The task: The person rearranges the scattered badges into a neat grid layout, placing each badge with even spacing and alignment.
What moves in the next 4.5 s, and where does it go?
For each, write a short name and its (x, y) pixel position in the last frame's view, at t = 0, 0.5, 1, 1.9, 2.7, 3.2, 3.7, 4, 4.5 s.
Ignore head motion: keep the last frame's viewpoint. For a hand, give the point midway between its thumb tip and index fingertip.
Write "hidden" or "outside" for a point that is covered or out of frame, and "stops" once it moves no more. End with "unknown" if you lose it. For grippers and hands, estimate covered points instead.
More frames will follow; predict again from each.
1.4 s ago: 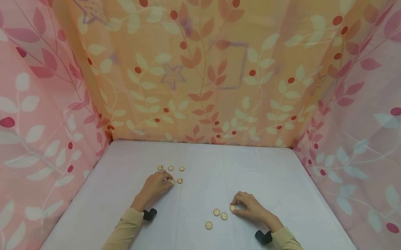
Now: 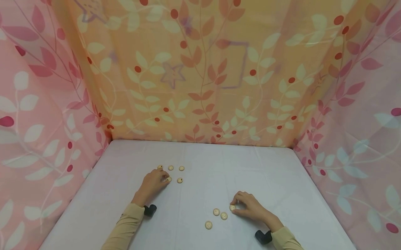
round gold badge: (208, 224) (208, 224) (208, 224) (208, 224) (208, 224) (209, 225) (202, 218) (193, 209) (178, 197)
left hand: (168, 182) (169, 182) (179, 188) (199, 207) (210, 228) (210, 228) (203, 222) (194, 212) (178, 198)

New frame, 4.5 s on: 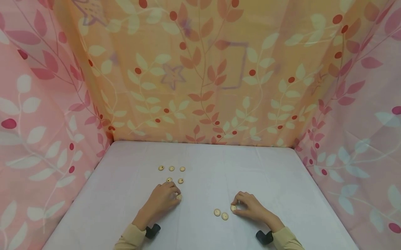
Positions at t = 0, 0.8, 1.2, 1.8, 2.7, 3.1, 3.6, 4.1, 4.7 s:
round gold badge: (179, 197) (165, 185) (159, 182) (158, 179) stops
left hand: (178, 199) (164, 187) (158, 183) (157, 180) (170, 183) (181, 188) (196, 199) (209, 208) (216, 213)

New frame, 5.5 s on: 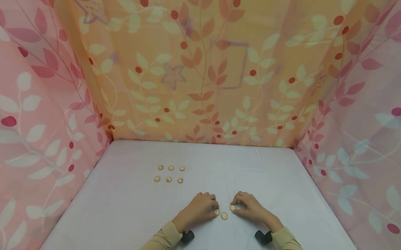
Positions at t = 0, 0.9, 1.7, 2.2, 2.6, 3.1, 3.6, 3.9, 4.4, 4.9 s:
round gold badge: (216, 212) (208, 206) (189, 195) (181, 192) stops
left hand: (217, 214) (208, 207) (188, 196) (180, 193) (178, 193) (183, 194) (199, 201) (206, 204) (218, 213) (225, 221)

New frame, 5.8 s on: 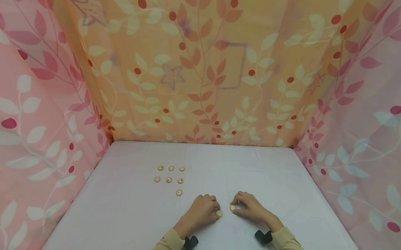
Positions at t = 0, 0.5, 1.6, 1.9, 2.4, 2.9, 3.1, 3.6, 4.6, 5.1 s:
round gold badge: (219, 212) (205, 203) (177, 191) (170, 189) (159, 189) (154, 190) stops
round gold badge: (232, 207) (233, 207) (233, 207) (233, 207) (233, 207) (233, 207) (233, 208) (228, 203) (198, 195) (183, 190)
left hand: (219, 215) (205, 204) (176, 193) (169, 192) (158, 191) (153, 192) stops
right hand: (232, 210) (232, 210) (232, 210) (232, 211) (232, 210) (232, 210) (232, 210) (227, 206) (197, 197) (181, 192)

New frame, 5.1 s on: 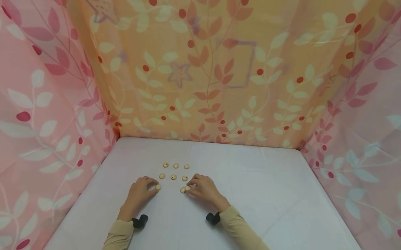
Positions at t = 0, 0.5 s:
round gold badge: (187, 188) (175, 188)
right hand: (186, 190) (174, 190)

